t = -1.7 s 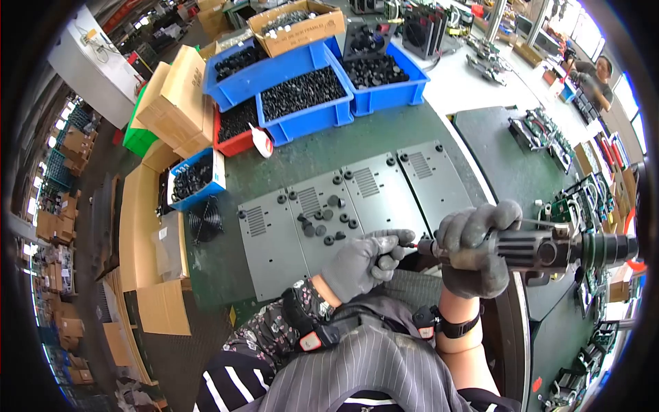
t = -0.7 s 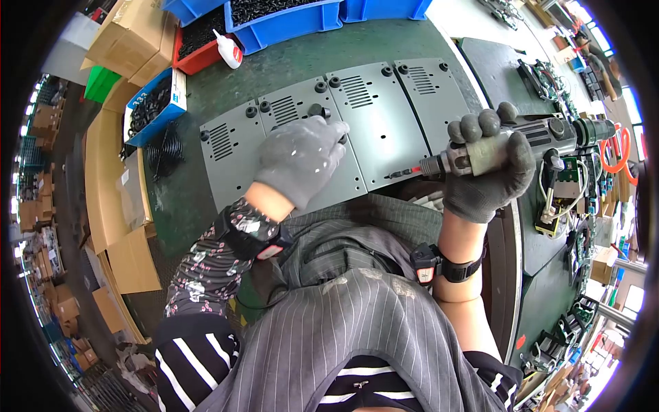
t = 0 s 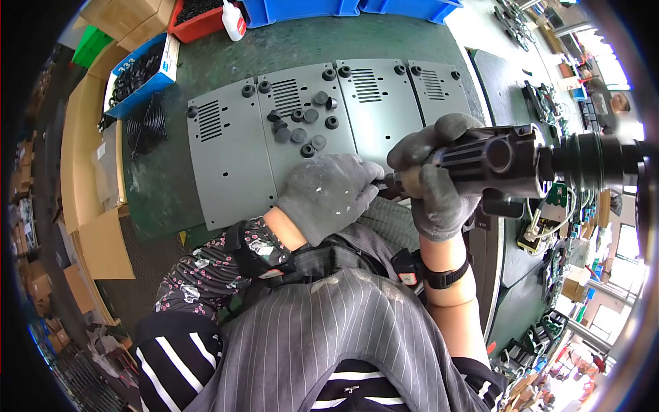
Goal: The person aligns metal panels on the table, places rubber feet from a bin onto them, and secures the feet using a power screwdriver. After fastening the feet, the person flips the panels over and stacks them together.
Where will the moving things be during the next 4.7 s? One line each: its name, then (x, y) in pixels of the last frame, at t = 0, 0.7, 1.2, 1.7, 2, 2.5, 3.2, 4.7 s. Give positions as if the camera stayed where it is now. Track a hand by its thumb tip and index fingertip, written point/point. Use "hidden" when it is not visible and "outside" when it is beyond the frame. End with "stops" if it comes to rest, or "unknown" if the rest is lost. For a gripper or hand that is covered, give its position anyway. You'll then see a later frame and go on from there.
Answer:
power screwdriver: (484, 165) (522, 160) (542, 178) (527, 196) (518, 187) (518, 184) (467, 177) (529, 178)
black rubber foot: (318, 142) (318, 142) (318, 142) (318, 142) (318, 142) (335, 160) (361, 188) (354, 188)
left hand: (375, 187)/(372, 174) (338, 136)/(351, 124) (341, 149)/(362, 148) (351, 149)/(368, 176) (350, 169)/(365, 193) (334, 166)/(332, 154) (356, 195)/(357, 177) (336, 156)/(354, 166)
right hand: (418, 170)/(439, 124) (482, 165)/(486, 109) (546, 194)/(537, 112) (521, 206)/(525, 122) (528, 191)/(521, 123) (525, 184)/(513, 126) (415, 172)/(440, 126) (537, 197)/(528, 110)

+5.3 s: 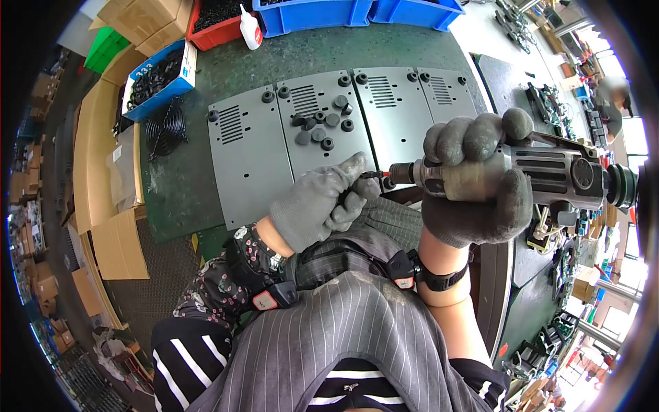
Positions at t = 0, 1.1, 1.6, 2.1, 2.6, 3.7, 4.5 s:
power screwdriver: (520, 173) (498, 164) (386, 158) (332, 155) (349, 117) (487, 154) (490, 141)
black rubber foot: (327, 144) (309, 174) (304, 204) hidden hidden hidden (308, 202)
left hand: (356, 153)/(366, 190) (308, 178)/(312, 163) (310, 210)/(305, 196) (309, 211)/(299, 196) (302, 205)/(294, 186) (305, 161)/(336, 176) (297, 143)/(295, 125)
right hand: (522, 194)/(515, 108) (501, 170)/(478, 111) (322, 181)/(341, 131) (270, 202)/(289, 141) (283, 182)/(291, 135) (470, 164)/(462, 85) (503, 142)/(478, 87)

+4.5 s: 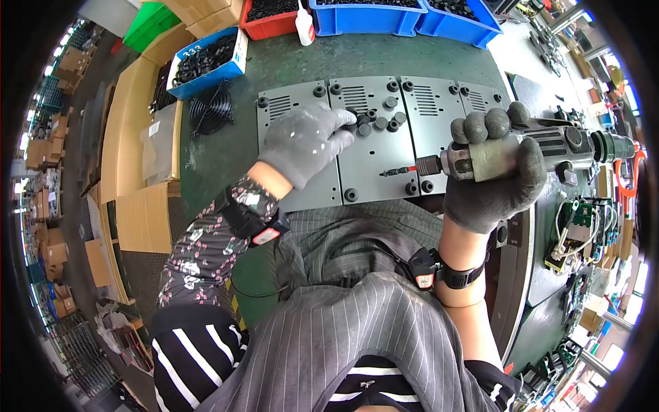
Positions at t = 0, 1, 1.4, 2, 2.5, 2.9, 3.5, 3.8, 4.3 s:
power screwdriver: (525, 151) (375, 157) (356, 145) (505, 138) (541, 169) (537, 176) (532, 157) (499, 142) (337, 139)
black rubber foot: (350, 128) (321, 202) (331, 197) stops
black rubber foot: (349, 114) (349, 114) (349, 114) (349, 114) (349, 114) (349, 114) (335, 108) (302, 142) (253, 200)
left hand: (347, 137)/(346, 121) (328, 205)/(322, 191) (326, 203)/(321, 190) (313, 134)/(334, 134) (369, 143)/(387, 175) (383, 150)/(389, 187) (332, 118)/(334, 104) (270, 181)/(270, 166) (251, 207)/(250, 192)
right hand: (536, 153)/(517, 104) (316, 183)/(334, 137) (303, 185)/(319, 142) (463, 147)/(460, 77) (528, 184)/(527, 110) (520, 182)/(519, 123) (532, 159)/(514, 101) (498, 156)/(475, 81) (322, 153)/(303, 93)

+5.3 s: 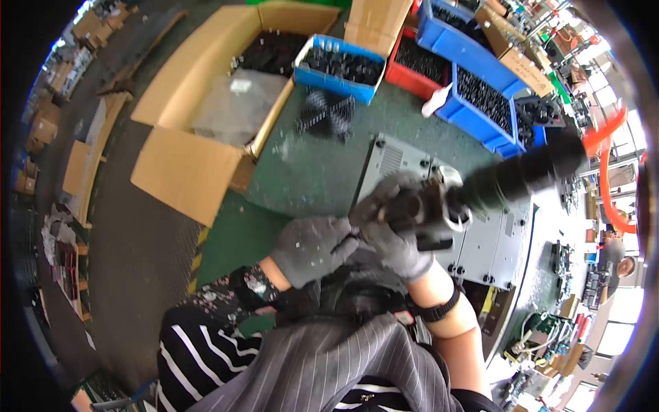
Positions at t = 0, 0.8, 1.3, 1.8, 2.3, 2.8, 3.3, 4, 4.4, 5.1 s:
power screwdriver: (438, 206) (526, 282) (519, 283) (520, 291) (520, 288) (521, 289) (522, 297) (523, 305) (522, 300) (532, 328)
left hand: (354, 242)/(348, 229) (436, 7)/(410, 36) (453, 138)/(448, 128) (468, 227)/(470, 210) (470, 233)/(476, 222) (474, 229)/(476, 223) (472, 229)/(478, 224) (551, 136)/(536, 122) (444, 238)/(455, 203) (557, 167)/(561, 149)
right hand: (363, 229)/(374, 204) (528, 284)/(527, 261) (526, 289)/(523, 267) (526, 300)/(521, 275) (528, 296)/(525, 275) (529, 295)/(526, 276) (532, 300)/(527, 283) (532, 307)/(530, 288) (531, 302)/(529, 284) (537, 330)/(538, 317)

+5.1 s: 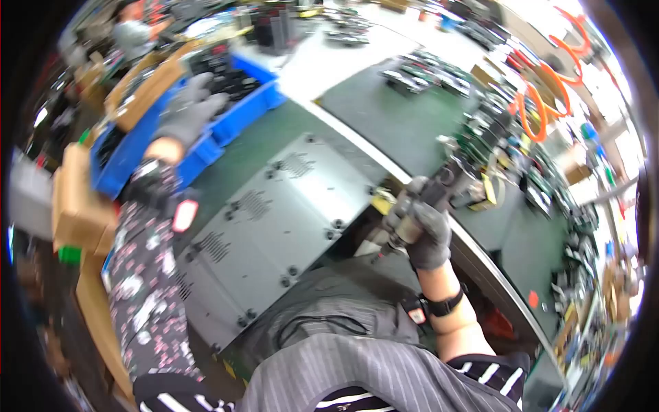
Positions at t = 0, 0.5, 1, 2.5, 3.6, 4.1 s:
power screwdriver: (438, 191) (462, 192) (422, 201) stops
gray vented metal panel: (204, 304) (204, 304) (204, 304) (174, 287) (186, 289) (169, 272)
gray vented metal panel: (237, 268) (237, 268) (237, 268) (224, 267) (221, 265) (192, 238)
gray vented metal panel: (276, 229) (276, 229) (276, 229) (276, 194) (262, 229) (230, 198)
gray vented metal panel: (319, 187) (319, 187) (319, 187) (316, 154) (320, 186) (279, 158)
left hand: (221, 100)/(213, 81) (281, 340)/(281, 331) (255, 326)/(260, 325) (208, 331)/(203, 327) (227, 324)/(224, 311) (204, 291)/(200, 285)
right hand: (424, 208)/(415, 188) (433, 201)/(445, 189) (410, 212)/(424, 188) (339, 192)/(340, 184) (325, 236)/(324, 236) (297, 201)/(287, 201)

